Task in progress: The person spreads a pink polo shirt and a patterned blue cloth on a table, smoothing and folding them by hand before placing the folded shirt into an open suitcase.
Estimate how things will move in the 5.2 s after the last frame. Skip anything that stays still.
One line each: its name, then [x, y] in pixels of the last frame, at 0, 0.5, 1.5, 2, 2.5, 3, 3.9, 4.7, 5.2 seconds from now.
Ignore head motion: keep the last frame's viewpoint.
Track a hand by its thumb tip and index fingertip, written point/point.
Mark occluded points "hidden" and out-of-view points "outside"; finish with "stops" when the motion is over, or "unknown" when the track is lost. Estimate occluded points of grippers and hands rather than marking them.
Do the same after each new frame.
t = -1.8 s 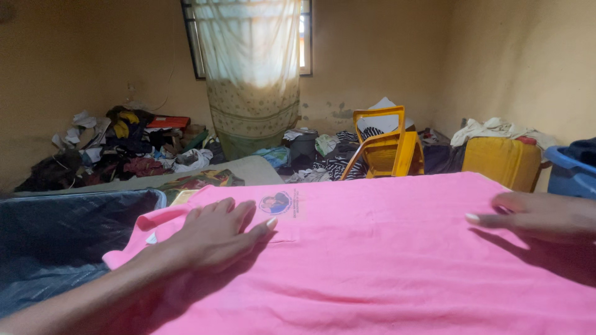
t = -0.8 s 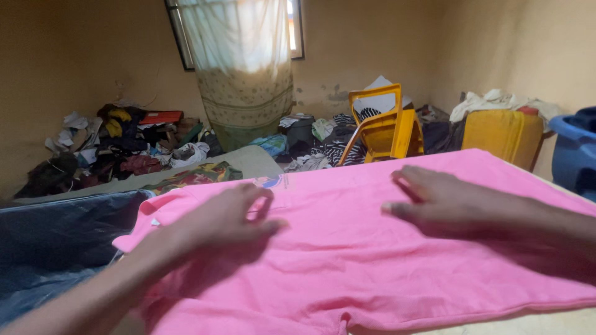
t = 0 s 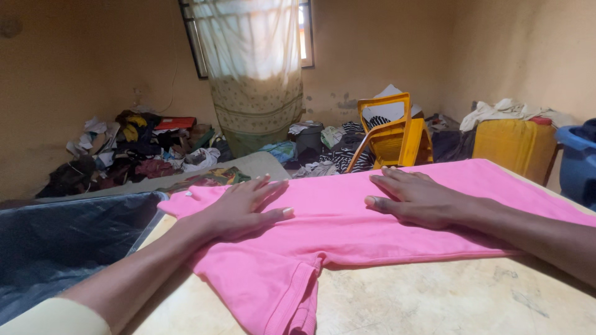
pink polo shirt: [349, 219] [341, 201] [364, 193] [325, 227] [332, 228] [355, 201] [333, 199] [343, 204] [346, 204]
left hand: [286, 213]/[282, 182] [211, 246]/[222, 223] [187, 269]/[176, 261] [192, 245]/[185, 257] [210, 219]/[201, 228] [197, 226]/[193, 223] [257, 283]/[250, 224] [220, 251]/[228, 230] [214, 254]/[224, 230]
right hand: [369, 203]/[374, 176] [338, 277]/[310, 235] [257, 202]/[246, 198] [274, 207]/[271, 201] [269, 215]/[266, 208] [270, 218]/[264, 196] [277, 278]/[249, 234] [506, 235]/[437, 213] [539, 226]/[513, 213]

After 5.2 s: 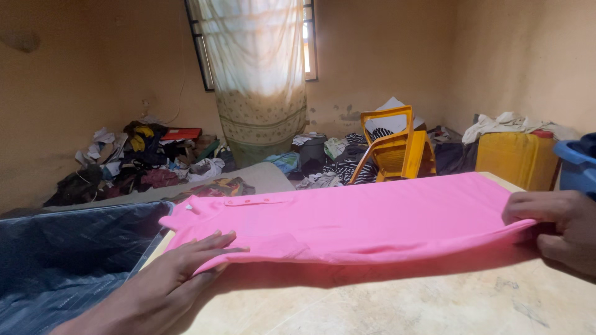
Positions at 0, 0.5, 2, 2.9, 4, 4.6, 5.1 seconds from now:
pink polo shirt: [354, 221] [347, 242] [355, 235] [349, 239] [336, 216] [337, 222] [332, 257]
left hand: [226, 269]/[236, 246] [172, 238]/[168, 244] [179, 243]/[176, 207] [237, 261]/[233, 229] [148, 270]/[152, 293] [152, 253]/[161, 254] [191, 266]/[200, 210]
right hand: [550, 245]/[523, 232] [528, 208]/[518, 208] [501, 185]/[500, 175] [472, 231]/[450, 200] [204, 280]/[163, 263] [216, 280]/[197, 267] [208, 254]/[186, 248]

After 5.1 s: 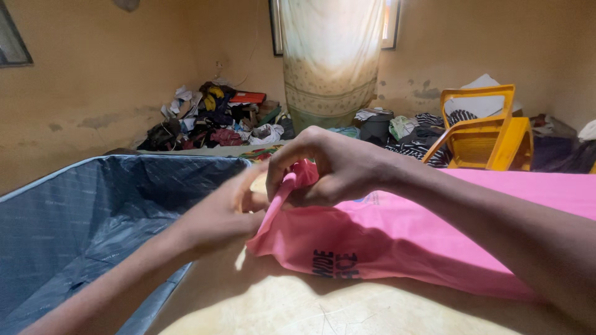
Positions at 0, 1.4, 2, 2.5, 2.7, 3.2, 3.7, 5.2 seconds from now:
pink polo shirt: [419, 233] [442, 254] [434, 237] [436, 251] [435, 254] [438, 257] [417, 207] [438, 224]
left hand: [271, 213]/[281, 163] [312, 197]/[310, 163] [331, 222]/[324, 186] [311, 211]/[288, 187] [308, 164]/[292, 168] [307, 177]/[292, 183] [276, 110]/[280, 112] [271, 166]/[281, 185]
right hand: [292, 204]/[272, 195] [324, 223]/[308, 200] [522, 231]/[507, 193] [581, 256]/[558, 226] outside outside outside [531, 242]/[520, 233]

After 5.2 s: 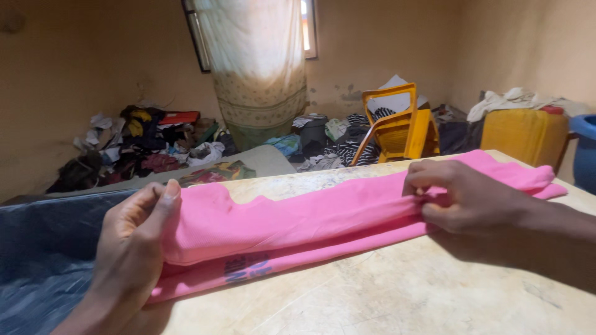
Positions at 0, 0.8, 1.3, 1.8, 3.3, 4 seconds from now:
pink polo shirt: [345, 216] [345, 209] [365, 206] [352, 209] [356, 199] [356, 197]
left hand: [172, 188]/[187, 206] [239, 188]/[230, 183] [351, 225]/[326, 206] [322, 209]/[321, 197] [179, 238]/[172, 196] [213, 218]/[210, 220]
right hand: [419, 216]/[411, 210] [414, 186]/[400, 178] [398, 196]/[393, 165] [437, 176]/[441, 153] [260, 217]/[260, 207] [267, 214]/[257, 203]

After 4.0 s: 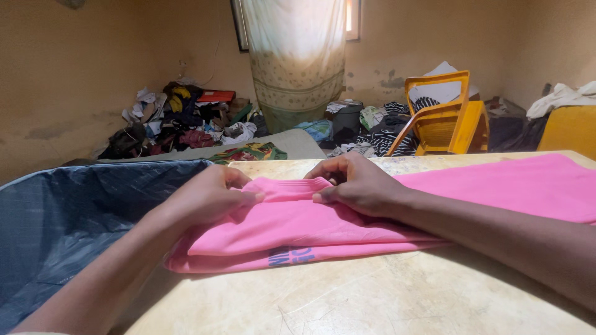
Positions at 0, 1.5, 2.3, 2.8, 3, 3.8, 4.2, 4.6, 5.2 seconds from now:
pink polo shirt: [410, 191] [396, 198] [408, 194] [405, 198] [413, 191] [435, 190] [439, 188] [464, 186] [503, 177]
left hand: [261, 199]/[256, 200] [259, 228]/[250, 193] [252, 208]/[223, 212] [255, 182]/[243, 166] [270, 185]/[255, 157] [288, 208]/[297, 169] [318, 210]/[280, 165] [359, 215]/[306, 147] [388, 234]/[380, 152]
right hand: [314, 199]/[304, 188] [313, 237]/[289, 207] [281, 243]/[271, 199] [291, 250]/[274, 230] [297, 249]/[275, 233] [334, 233]/[317, 192] [337, 237]/[316, 191] [354, 223]/[333, 187] [428, 240]/[421, 253]

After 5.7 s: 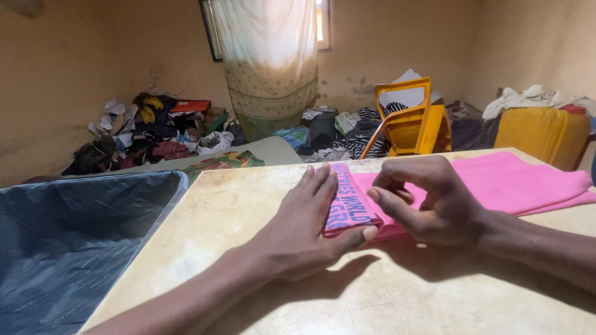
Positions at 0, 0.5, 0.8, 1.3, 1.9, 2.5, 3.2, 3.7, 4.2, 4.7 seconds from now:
pink polo shirt: [414, 195] [439, 184] [428, 177] [361, 198] [346, 207] [356, 188] [344, 201] [357, 187] [357, 197] [349, 205]
left hand: [363, 240]/[333, 177] [312, 210]/[328, 172] [326, 201]/[330, 170] [324, 179]/[330, 177] [317, 178]/[298, 174] [340, 186]/[324, 172] [318, 187]/[308, 184] [354, 239]/[350, 183] [322, 168]/[317, 171] [319, 172]/[301, 168]
right hand: [373, 197]/[377, 199] [370, 216]/[356, 201] [373, 218]/[357, 203] [377, 231]/[357, 214] [370, 213]/[357, 192] [371, 176]/[365, 166] [370, 225]/[367, 201] [375, 213]/[357, 182] [379, 162]/[369, 166] [374, 182]/[363, 172]

